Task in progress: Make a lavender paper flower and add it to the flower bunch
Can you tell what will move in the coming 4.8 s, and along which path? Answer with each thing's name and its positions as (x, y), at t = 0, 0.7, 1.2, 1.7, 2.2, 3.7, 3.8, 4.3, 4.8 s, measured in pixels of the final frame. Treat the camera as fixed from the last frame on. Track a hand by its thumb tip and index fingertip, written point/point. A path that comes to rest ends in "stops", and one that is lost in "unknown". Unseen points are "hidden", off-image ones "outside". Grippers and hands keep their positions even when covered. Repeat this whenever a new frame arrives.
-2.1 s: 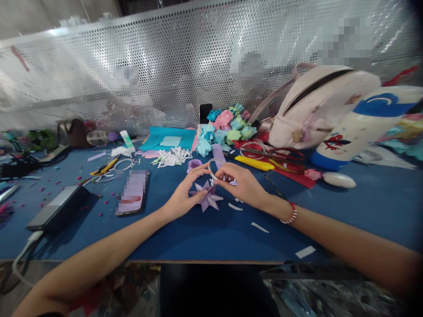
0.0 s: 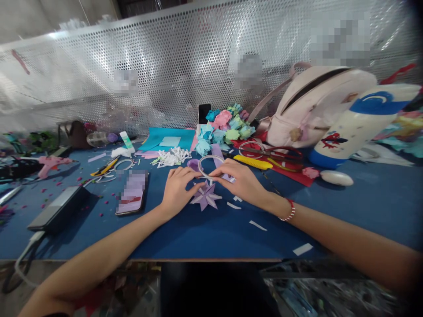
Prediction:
lavender paper flower: (206, 196) (206, 196) (206, 196) (206, 196) (206, 196) (200, 186) stops
thin white tape roll: (210, 167) (234, 139) (227, 166) (230, 161) stops
left hand: (202, 182)/(202, 178) (204, 185)/(209, 189) (202, 181)/(211, 185) (202, 178)/(208, 183) (189, 170)/(196, 168) (206, 186)/(204, 177) (206, 186)/(204, 177) (204, 182)/(205, 177) (205, 186)/(201, 172)
right hand: (213, 177)/(210, 178) (235, 147)/(235, 150) (214, 173)/(213, 176) (211, 181)/(214, 185) (213, 183)/(213, 185) (209, 181)/(212, 184) (209, 180)/(212, 184) (210, 179)/(214, 182) (212, 173)/(211, 183)

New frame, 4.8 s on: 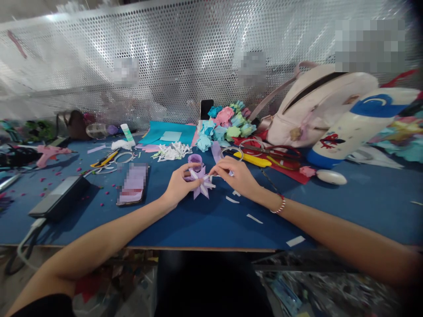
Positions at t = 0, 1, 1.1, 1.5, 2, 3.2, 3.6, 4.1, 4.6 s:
thin white tape roll: (231, 156) (230, 155) (230, 154) (212, 166) (213, 163) (212, 162) (211, 166) (210, 175) (210, 169)
left hand: (205, 180)/(201, 166) (199, 175)/(203, 174) (196, 173)/(201, 168) (205, 181)/(212, 161) (205, 183)/(215, 163) (205, 182)/(217, 173) (203, 182)/(215, 175) (208, 179)/(202, 162) (205, 175)/(213, 166)
right hand: (213, 167)/(211, 177) (232, 162)/(234, 162) (233, 161)/(235, 162) (211, 172)/(215, 174) (212, 170)/(215, 172) (212, 170)/(213, 171) (213, 171)/(212, 173) (210, 176)/(207, 179) (213, 168)/(215, 178)

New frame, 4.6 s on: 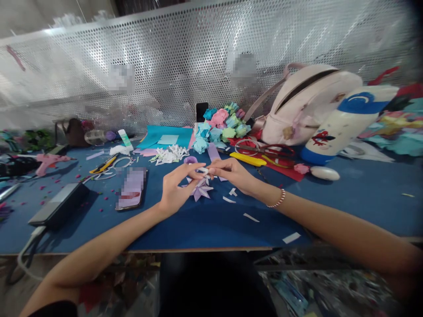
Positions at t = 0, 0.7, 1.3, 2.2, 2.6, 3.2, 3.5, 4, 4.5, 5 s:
thin white tape roll: (206, 171) (210, 174) (215, 157) (207, 158) (224, 163) (224, 163) (224, 163) (224, 163) (224, 163) (218, 160)
left hand: (201, 177)/(207, 168) (199, 173)/(192, 160) (194, 177)/(192, 169) (206, 183)/(200, 168) (203, 182)/(198, 165) (202, 181)/(198, 165) (202, 180)/(196, 166) (202, 181)/(195, 167) (197, 173)/(198, 170) (189, 170)/(196, 166)
right hand: (208, 169)/(211, 179) (211, 169)/(212, 173) (220, 161)/(220, 160) (210, 174)/(210, 162) (210, 173)/(215, 177) (210, 175)/(214, 178) (209, 177)/(211, 180) (213, 166)/(226, 177) (216, 169)/(216, 172) (223, 162)/(224, 164)

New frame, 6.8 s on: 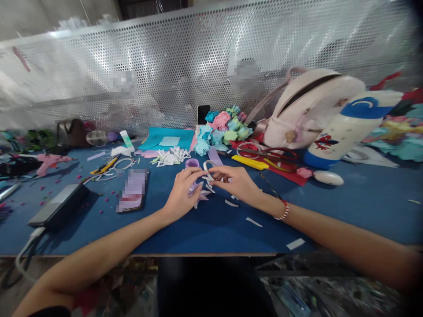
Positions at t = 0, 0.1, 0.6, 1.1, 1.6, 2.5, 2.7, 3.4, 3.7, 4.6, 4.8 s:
thin white tape roll: (210, 170) (210, 171) (209, 171) (210, 171) (209, 169) (217, 158) (208, 168) (202, 175) (200, 171) (216, 168) (216, 166)
left hand: (201, 185)/(211, 176) (200, 185)/(212, 175) (201, 187)/(211, 177) (201, 190)/(213, 177) (206, 191)/(210, 164) (194, 176)/(198, 162) (201, 181)/(201, 177) (206, 183)/(208, 191) (207, 180)/(208, 187) (199, 175)/(212, 177) (195, 168)/(203, 176)
right hand: (209, 182)/(206, 174) (209, 181)/(206, 174) (209, 182)/(206, 175) (210, 180)/(206, 171) (210, 177)/(213, 179) (220, 166)/(216, 169) (212, 177)/(208, 179) (211, 175)/(216, 187) (210, 173)/(214, 184) (213, 173)/(213, 177) (211, 183)/(212, 187)

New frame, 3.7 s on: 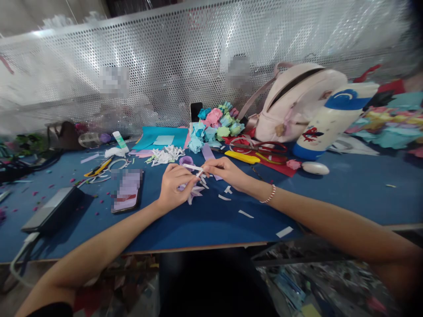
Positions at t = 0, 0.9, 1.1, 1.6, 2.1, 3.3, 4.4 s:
lavender paper flower: (192, 191) (192, 191) (192, 191) (190, 190) (196, 198) (203, 205) (202, 205)
thin white tape roll: (192, 167) (208, 164) stops
left hand: (199, 176)/(201, 183) (190, 171)/(204, 173) (187, 165)/(196, 173) (186, 179)/(189, 180) (192, 185)/(192, 184) (196, 189)/(197, 188) (197, 194)/(198, 179)
right hand: (201, 169)/(206, 180) (205, 169)/(205, 173) (203, 178)/(204, 182) (206, 172)/(207, 175) (201, 178)/(203, 181) (197, 188)/(200, 192) (200, 186)/(201, 189)

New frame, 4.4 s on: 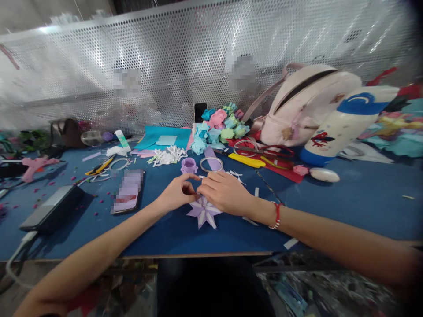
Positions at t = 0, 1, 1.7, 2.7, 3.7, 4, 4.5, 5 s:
lavender paper flower: (204, 210) (198, 206) (190, 198) (198, 180) (204, 185) stops
thin white tape roll: (211, 165) (210, 165) (208, 167) (207, 167) (205, 168) (204, 166) (204, 165) (201, 163)
left hand: (199, 198)/(200, 182) (198, 191)/(195, 182) (183, 179)/(195, 170) (193, 186)/(194, 181) (193, 183)/(205, 166) (194, 185)/(207, 170) (192, 182)/(202, 171) (197, 184)/(202, 173)
right hand: (202, 190)/(203, 192) (215, 170)/(214, 168) (211, 168)/(213, 170) (213, 167)/(213, 169) (207, 177)/(203, 171) stops

